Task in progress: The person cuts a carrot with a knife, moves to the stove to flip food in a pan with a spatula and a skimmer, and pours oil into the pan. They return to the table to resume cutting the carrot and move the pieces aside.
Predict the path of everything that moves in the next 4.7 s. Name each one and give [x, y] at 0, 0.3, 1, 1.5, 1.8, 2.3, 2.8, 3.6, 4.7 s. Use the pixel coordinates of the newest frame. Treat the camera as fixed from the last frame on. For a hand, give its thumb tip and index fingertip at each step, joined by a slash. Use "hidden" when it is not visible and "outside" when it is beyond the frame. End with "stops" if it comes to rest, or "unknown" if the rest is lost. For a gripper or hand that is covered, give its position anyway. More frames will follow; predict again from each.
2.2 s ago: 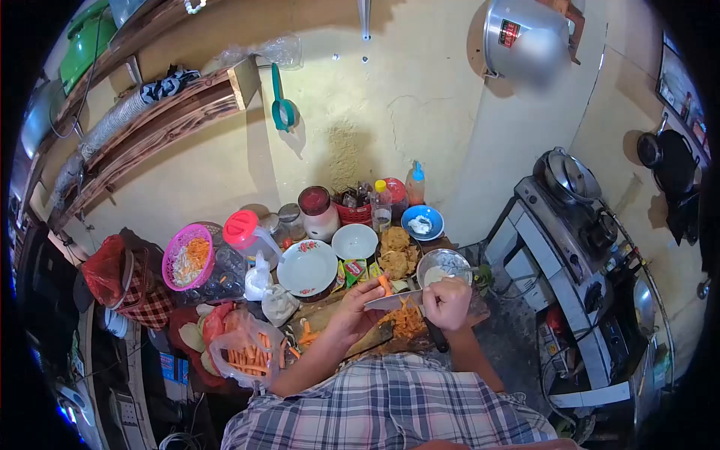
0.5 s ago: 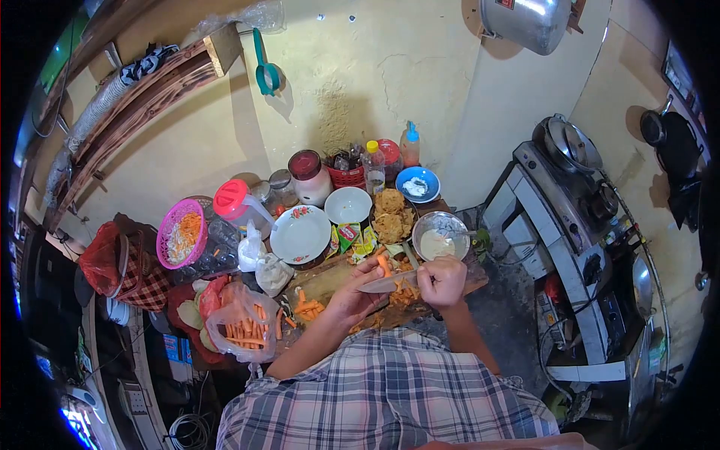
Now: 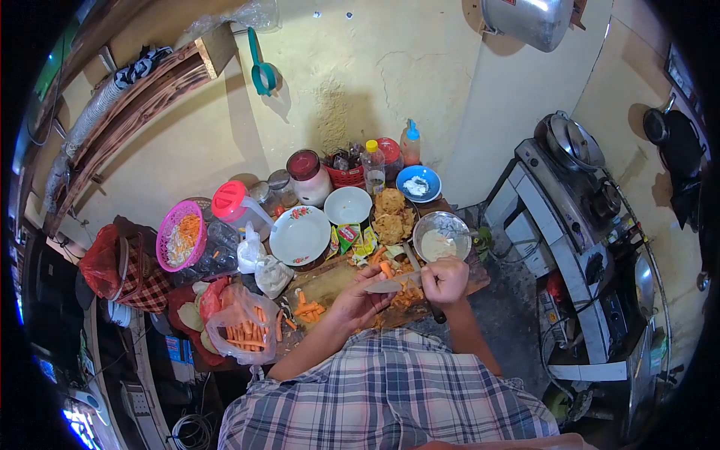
kitchen knife with a pointed steel blade: [402, 281] [398, 278] [408, 255] [395, 268] [394, 267] [396, 268] [393, 270] [395, 272] [391, 276]
small carrot: [387, 271] [389, 269] [388, 269] [376, 256] [378, 256] [380, 258] [380, 258] [380, 260] [384, 268]
left hand: [381, 272]/[383, 267] [378, 271]/[383, 262] [381, 269]/[387, 258] [370, 256]/[372, 241] [370, 256]/[373, 241] [373, 257]/[377, 242] [373, 261]/[376, 244] [374, 261]/[378, 245] [377, 269]/[381, 256]
right hand: [424, 267]/[431, 279] [422, 263]/[430, 275] [431, 246]/[435, 260] [421, 255]/[429, 266] [420, 255]/[427, 266] [422, 256]/[429, 268] [418, 258]/[426, 269] stops

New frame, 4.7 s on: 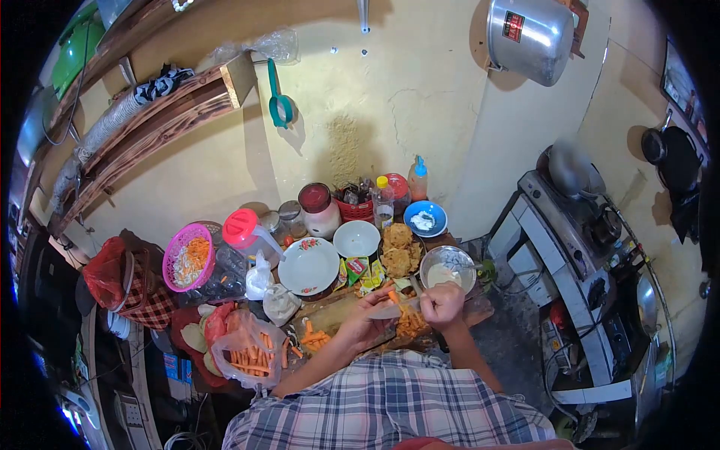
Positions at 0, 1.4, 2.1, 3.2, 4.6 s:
kitchen knife with a pointed steel blade: [402, 307] [431, 303] [453, 313] [360, 338] [354, 341]
small carrot: [395, 299] hidden hidden [342, 332] [342, 333]
left hand: [388, 300]/[392, 289] [404, 329]/[399, 298] [402, 323]/[408, 303] [345, 334]/[344, 332] [344, 336]/[341, 335]
right hand: [425, 294]/[432, 304] [436, 299]/[440, 304] [459, 325]/[467, 323] [367, 349]/[376, 348] [361, 350]/[368, 350]

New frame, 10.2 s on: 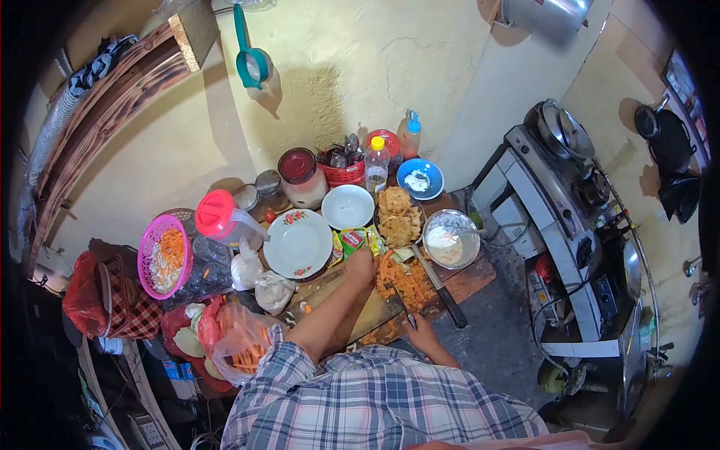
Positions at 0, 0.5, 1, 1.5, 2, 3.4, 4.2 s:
kitchen knife with a pointed steel blade: [405, 308] [402, 305] [415, 315] [446, 308] [457, 307] [429, 292] [441, 302]
small carrot: hidden [371, 262] [386, 302] [416, 302] [438, 302] [435, 304] [424, 294]
left hand: [373, 259]/[368, 259] [368, 260]/[368, 251] [379, 305]/[386, 298] [407, 305]/[411, 298] [431, 306]/[434, 298] [428, 305]/[433, 298] [418, 298]/[417, 279]
right hand: [404, 321]/[409, 320] [403, 317]/[405, 320] [444, 306]/[448, 314] [470, 293]/[479, 300] [480, 290]/[488, 295] [454, 278]/[459, 284] [466, 287]/[472, 293]

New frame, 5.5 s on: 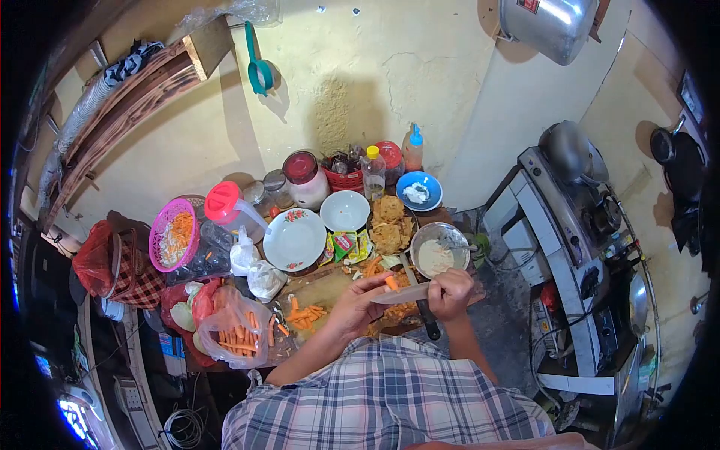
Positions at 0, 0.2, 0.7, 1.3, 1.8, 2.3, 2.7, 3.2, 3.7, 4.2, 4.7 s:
small carrot: [391, 283] [396, 286] [406, 304] [389, 290] [386, 291] [388, 293] [394, 298] [399, 302] [385, 285] stops
left hand: [385, 285]/[391, 272] [388, 289]/[395, 277] [400, 300]/[406, 287] [384, 292]/[388, 274] [380, 293]/[385, 280] [380, 295]/[387, 284] [384, 298]/[391, 288] [386, 296]/[392, 287] [378, 291]/[383, 277] stops

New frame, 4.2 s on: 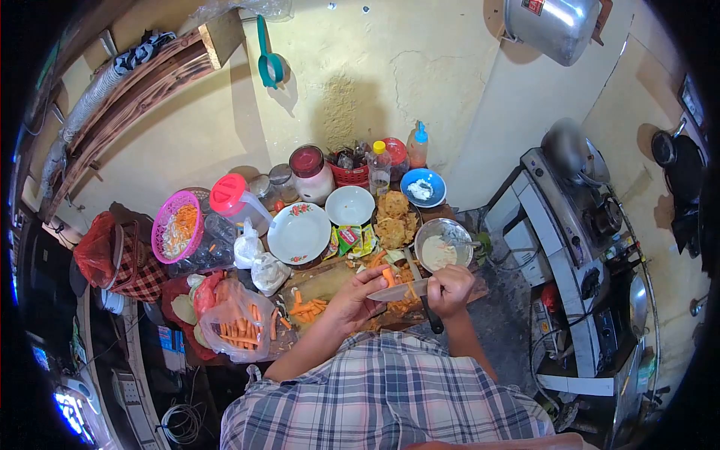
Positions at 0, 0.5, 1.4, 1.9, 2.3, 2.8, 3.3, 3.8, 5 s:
kitchen knife with a pointed steel blade: [405, 290] [404, 291] [401, 294] [406, 291] [407, 287] [402, 280] [410, 282] [406, 287] [429, 290]
small carrot: [389, 278] [388, 278] [396, 281] [394, 281] [394, 280] [408, 291] [390, 273] [387, 274] [419, 278]
left hand: [382, 279]/[386, 267] [381, 279]/[385, 268] [388, 281]/[392, 271] [387, 282]/[391, 272] [386, 280]/[390, 271] [400, 292]/[402, 281] [381, 276]/[387, 260] [379, 273]/[383, 260] [415, 275]/[416, 266]
right hand: [433, 279]/[442, 286] [432, 280]/[442, 288] [431, 280]/[439, 288] [434, 279]/[441, 286] [435, 277]/[440, 284] [432, 270]/[434, 280] [438, 273]/[442, 282] [437, 277]/[444, 284] [463, 287]/[466, 295]

